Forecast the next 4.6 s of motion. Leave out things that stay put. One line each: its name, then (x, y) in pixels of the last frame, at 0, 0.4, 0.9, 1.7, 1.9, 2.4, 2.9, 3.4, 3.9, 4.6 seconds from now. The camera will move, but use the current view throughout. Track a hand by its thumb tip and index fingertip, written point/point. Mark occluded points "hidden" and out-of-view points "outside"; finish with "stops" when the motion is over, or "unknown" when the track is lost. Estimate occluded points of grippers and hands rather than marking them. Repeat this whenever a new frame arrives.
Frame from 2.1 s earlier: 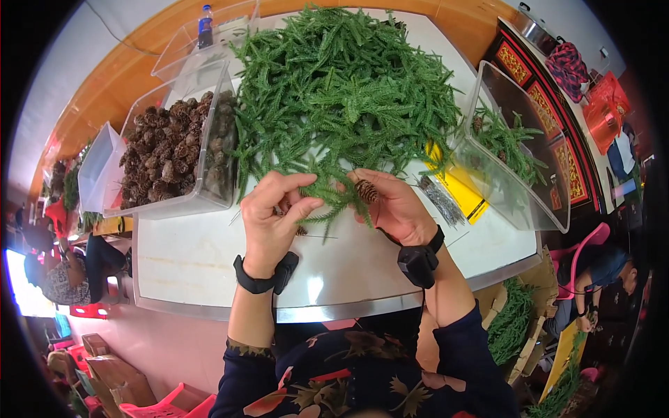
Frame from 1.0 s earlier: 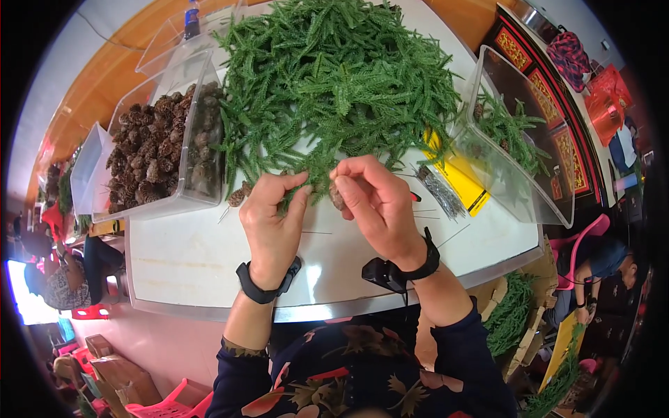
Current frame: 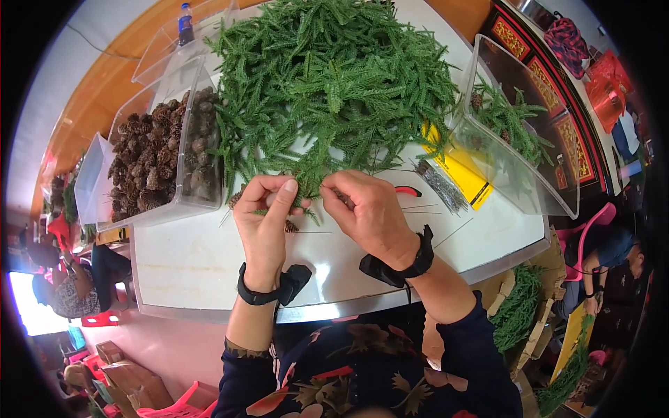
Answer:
green artificial pine sprig: (310, 178) (317, 174) (319, 172) (322, 171) (319, 169) (313, 178) (324, 194) (334, 215) (345, 243) (343, 216)
small brown pine cone: (343, 196) (338, 195) (322, 193) hidden hidden hidden (316, 210) (321, 218) (329, 243) hidden
left hand: (292, 183)/(292, 182) (302, 186)/(305, 180) (301, 187)/(304, 175) (317, 194)/(315, 188) (312, 192)/(308, 184) (308, 190)/(310, 180) (318, 194)/(319, 184) (324, 198)/(327, 194) (346, 225)/(346, 228) (336, 210)/(337, 199)
right hand: (329, 194)/(331, 189) (328, 193)/(330, 189) (323, 200)/(340, 169) (320, 208)/(343, 159) (317, 206)/(341, 156) (317, 202)/(324, 165) (326, 191)/(325, 175) (333, 189)/(332, 184) (363, 215)/(343, 216) (357, 197)/(361, 190)

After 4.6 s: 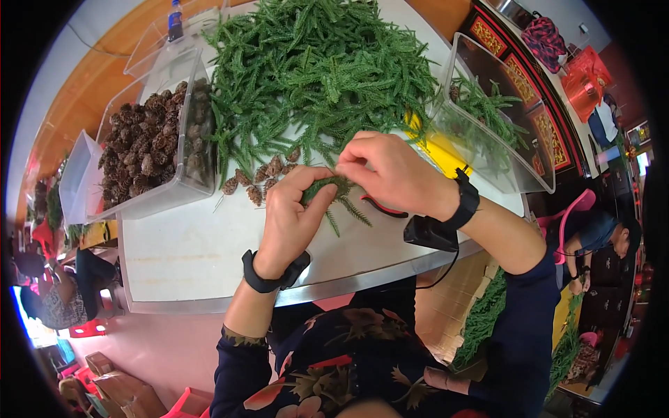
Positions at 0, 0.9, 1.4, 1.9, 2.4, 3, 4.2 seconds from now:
green artificial pine sprig: (337, 194) (321, 236) (311, 266) (316, 292) (302, 295) (296, 281) (302, 298)
small brown pine cone: hidden (299, 238) (284, 268) (289, 289) (273, 290) (274, 286) (276, 292)
red and black needle-nose pliers: (378, 206) (379, 179) (342, 221) (326, 245) (322, 251) (322, 240) (323, 244)
left hand: (330, 189)/(330, 179) (305, 217)/(316, 217) (289, 248)/(302, 251) (291, 267)/(302, 269) (279, 271)/(288, 269) (279, 263)/(285, 259) (282, 268)/(289, 265)
right hand: (349, 176)/(352, 170) (391, 201)/(381, 179) (374, 219)/(346, 210) (349, 238)/(325, 237) (343, 251)/(326, 244) (341, 241)/(321, 225) (344, 233)/(323, 227)

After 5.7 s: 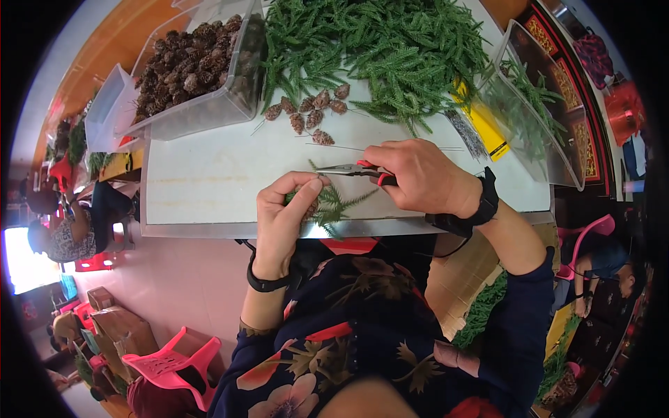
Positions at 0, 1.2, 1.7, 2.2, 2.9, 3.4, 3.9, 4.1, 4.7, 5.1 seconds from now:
green artificial pine sprig: (329, 207) (334, 199) (333, 198) (333, 198) (329, 184) (334, 187) (335, 196) stops
red and black needle-nose pliers: (359, 170) (361, 176) (360, 177) (360, 178) (357, 158) (362, 178) (361, 185) stops
left hand: (316, 185)/(322, 184) (317, 180)/(325, 172) (315, 179)/(323, 172) (315, 179)/(322, 172) (324, 180)/(328, 168) (321, 183)/(326, 169) (325, 188)/(335, 175) (323, 187)/(333, 177) (325, 187)/(326, 176) (325, 188)/(327, 181)
right hand: (385, 183)/(374, 169) (372, 195)/(381, 183) (375, 193)/(381, 180) (366, 196)/(377, 184) (388, 154)/(385, 139) (375, 204)/(369, 184) (376, 213)/(369, 198) (376, 210)/(370, 194) (369, 206)/(373, 195) (371, 207)/(379, 195)

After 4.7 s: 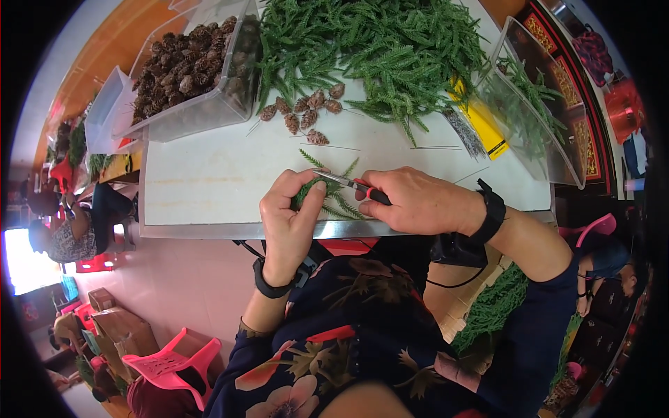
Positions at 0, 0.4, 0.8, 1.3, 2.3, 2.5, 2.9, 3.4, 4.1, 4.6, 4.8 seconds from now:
green artificial pine sprig: (327, 191) (328, 195) (327, 193) (327, 208) (322, 194) (327, 198) (330, 207) (327, 238) (320, 192) (309, 190) (296, 177)
red and black needle-nose pliers: (353, 184) (352, 185) (352, 183) (350, 180) (339, 180) (348, 172) (348, 180) (345, 192) (349, 181) (346, 185) (339, 186)
left hand: (319, 187)/(320, 176) (319, 188)/(321, 182) (318, 186)/(323, 177) (302, 183)/(319, 182) (305, 182)/(311, 180) (303, 183)/(318, 173) (302, 189)/(320, 183) (299, 200)/(323, 200) (306, 185)/(310, 178) (303, 183)/(300, 173) (303, 184)/(297, 172)
right hand: (364, 207)/(368, 195) (366, 207)/(374, 195) (370, 205)/(377, 189) (365, 200)/(365, 181) (355, 200)/(361, 180) (362, 194)/(363, 172) (365, 200)/(360, 177) (364, 206)/(354, 188) (362, 204)/(364, 183) (355, 207)/(359, 191) (348, 210)/(353, 195)

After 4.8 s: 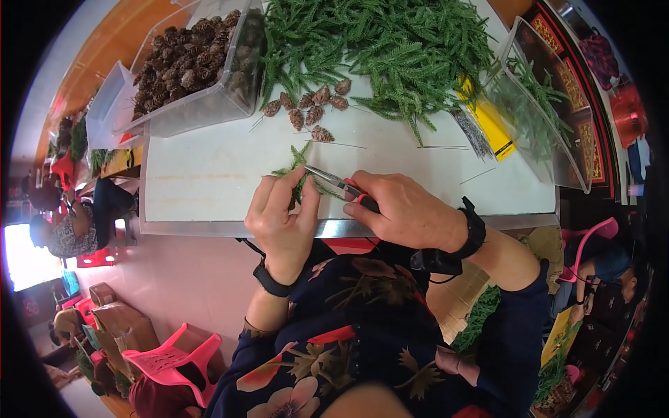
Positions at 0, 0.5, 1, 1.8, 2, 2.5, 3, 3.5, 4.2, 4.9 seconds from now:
green artificial pine sprig: (300, 176) (319, 195) (324, 205) (319, 216) (322, 227) (311, 239) (309, 230) (332, 201) (588, 65) hidden
small brown pine cone: (311, 207) (308, 210) (304, 219) (301, 224) (308, 232) hidden hidden hidden hidden hidden
red and black needle-nose pliers: (344, 185) (347, 182) (336, 187) (310, 215) (303, 245) (301, 281) (316, 275) (358, 202) (609, 124) (386, 152)
left hand: (307, 182)/(301, 170) (306, 187)/(309, 181) (304, 193)/(312, 189) (295, 200)/(306, 197) (298, 216)/(307, 213) (306, 233)/(305, 226) (306, 221)/(301, 216) (341, 197)/(342, 180) (344, 67)/(333, 40) (338, 99)/(342, 97)
right hand: (353, 210)/(358, 194) (357, 202)/(360, 177) (360, 201)/(359, 181) (349, 222)/(349, 197) (349, 229)/(347, 206) (352, 245)/(356, 230) (359, 229)/(356, 215) (351, 208)/(353, 191) (601, 104)/(599, 105) (385, 181)/(388, 151)

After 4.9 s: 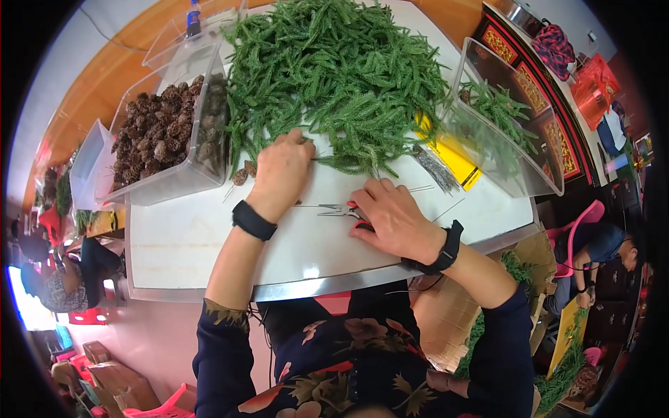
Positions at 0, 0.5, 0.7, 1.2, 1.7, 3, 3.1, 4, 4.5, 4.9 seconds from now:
small brown pine cone: hidden (320, 171) (317, 161) (333, 165) (327, 172) (401, 124) (381, 133) (412, 127) (376, 152) (362, 148)
green artificial pine sprig: hidden hidden hidden hidden hidden (351, 134) (344, 141) (342, 152) (332, 143) (326, 139)
left hand: (304, 159)/(308, 157) (317, 163)/(316, 162) (306, 155)/(307, 150) (316, 155)/(317, 150) (319, 159)/(316, 155) (312, 136)/(313, 127) (312, 144)/(314, 136) (317, 157)/(307, 140) (302, 150)/(293, 142) (316, 160)/(292, 125)
right hand: (358, 233)/(357, 205) (346, 209)/(345, 185) (331, 173)/(318, 168) (335, 172)/(320, 173) (330, 177)/(317, 185) (407, 127)/(389, 114) (389, 137)/(371, 124) (413, 137)/(397, 118) (379, 162)/(366, 139) (367, 158)/(349, 148)

